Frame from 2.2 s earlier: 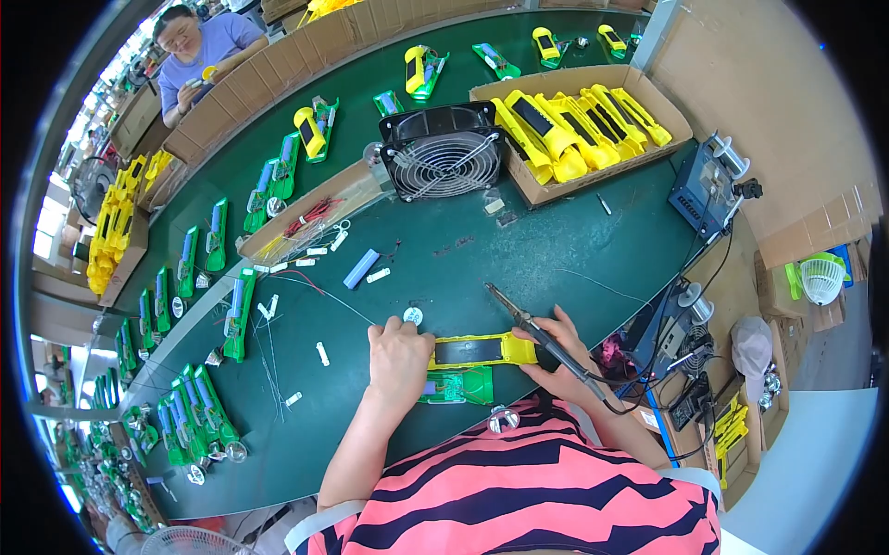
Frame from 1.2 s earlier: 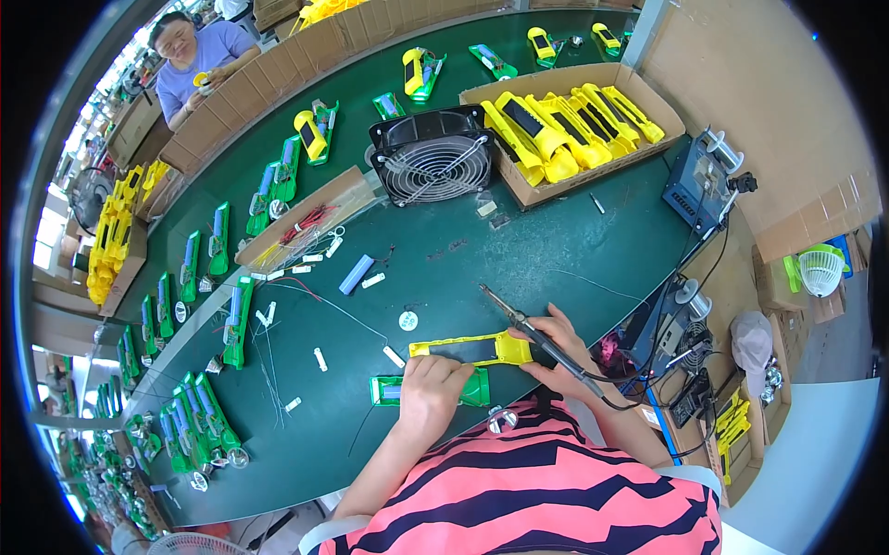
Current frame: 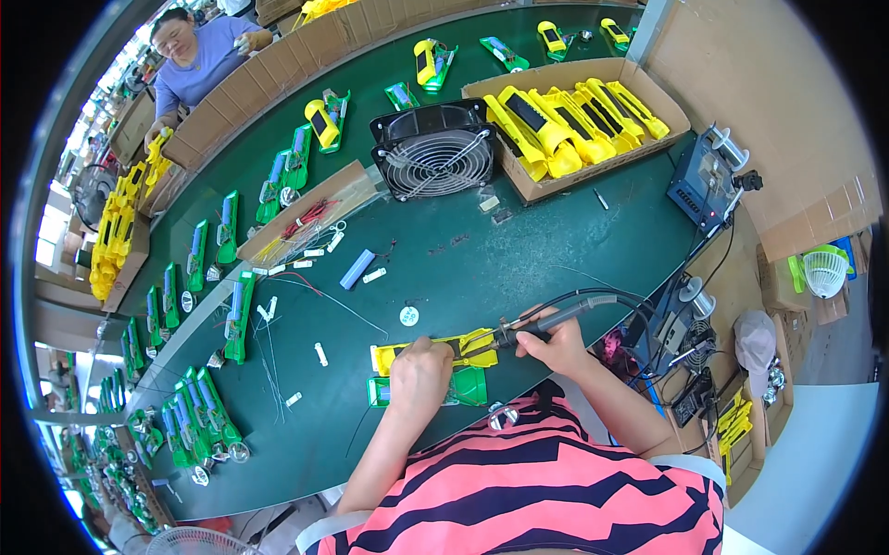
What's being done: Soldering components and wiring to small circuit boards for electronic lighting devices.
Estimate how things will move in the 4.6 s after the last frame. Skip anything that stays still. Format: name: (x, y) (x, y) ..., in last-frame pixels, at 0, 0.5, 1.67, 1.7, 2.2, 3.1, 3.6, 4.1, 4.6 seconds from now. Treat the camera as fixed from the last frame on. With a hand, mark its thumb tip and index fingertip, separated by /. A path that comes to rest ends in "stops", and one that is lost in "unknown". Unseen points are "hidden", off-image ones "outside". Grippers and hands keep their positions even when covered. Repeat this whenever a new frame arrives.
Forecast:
soldering iron: (535, 327) (539, 330) (534, 331) (534, 331) (501, 368) (495, 367) (526, 349) (541, 371) (536, 370)
yellow flashlight shell with solar panel: (433, 354) hidden (434, 352) (434, 352) (432, 350) (433, 348) (435, 324) stops
green flashlight shell with battery and circuit board: (428, 388) (428, 388) (428, 388) (428, 388) (432, 389) (435, 385) (440, 360) stops
right hand: (516, 338)/(515, 329) (522, 339)/(520, 331) (519, 339)/(517, 331) (520, 339)/(519, 331) (482, 412)/(486, 346) (483, 398)/(482, 345) (502, 367)/(501, 333) (525, 375)/(530, 363) (518, 375)/(524, 361)

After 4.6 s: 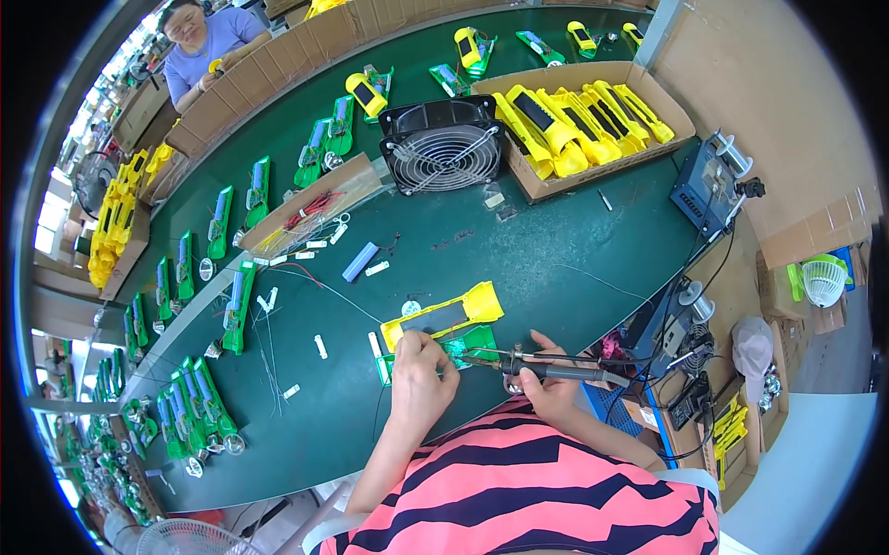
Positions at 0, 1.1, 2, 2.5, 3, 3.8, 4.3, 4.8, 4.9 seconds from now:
soldering iron: (536, 369) (540, 374) (541, 371) (541, 371) (577, 357) (645, 292) (658, 281) (653, 271) (665, 281)
yellow flashlight shell with solar panel: (438, 318) (438, 318) (438, 318) (438, 318) (439, 316) (419, 314) (321, 117) (305, 97) (315, 80)
green flashlight shell with battery and circuit board: (438, 354) (437, 356) (437, 356) (437, 356) (440, 353) (439, 326) (332, 120) (312, 91) (326, 75)
left hand: (442, 366)/(439, 363) (387, 379)/(385, 368) (447, 376)/(450, 369) (443, 378)/(449, 368) (419, 349)/(417, 333) (399, 353)/(369, 334) (323, 139)/(299, 129) (309, 127)/(293, 122) (313, 129)/(295, 119)
right hand: (518, 373)/(524, 359) (524, 379)/(529, 368) (522, 374)/(527, 363) (524, 371)/(528, 362) (556, 358)/(561, 342) (628, 285)/(636, 271) (645, 275)/(652, 265) (640, 266)/(648, 254) (649, 272)/(658, 261)

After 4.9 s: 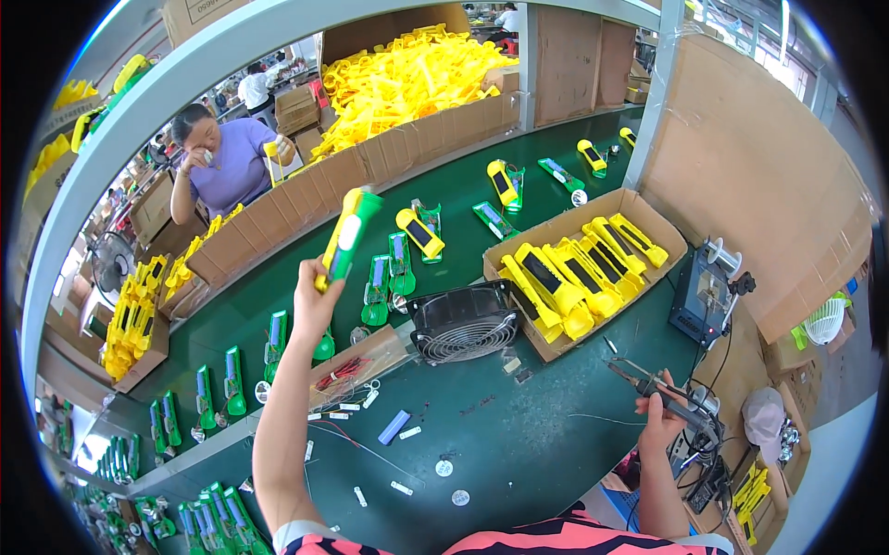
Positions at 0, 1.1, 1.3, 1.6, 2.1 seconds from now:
soldering iron: (665, 400) (553, 465) (546, 463) (553, 455) (551, 464)
yellow flashlight shell with solar panel: (338, 240) (477, 464) stops
green flashlight shell with battery and circuit board: (350, 241) (489, 502) stops
left hand: (339, 290)/(322, 280) (473, 478)/(461, 465) (481, 471)/(474, 461) (439, 481)/(440, 476) (437, 466)/(438, 465)
right hand: (651, 396)/(658, 384) (534, 479)/(538, 455) (525, 478)/(525, 445) (532, 480)/(526, 438) (531, 470)/(532, 453)

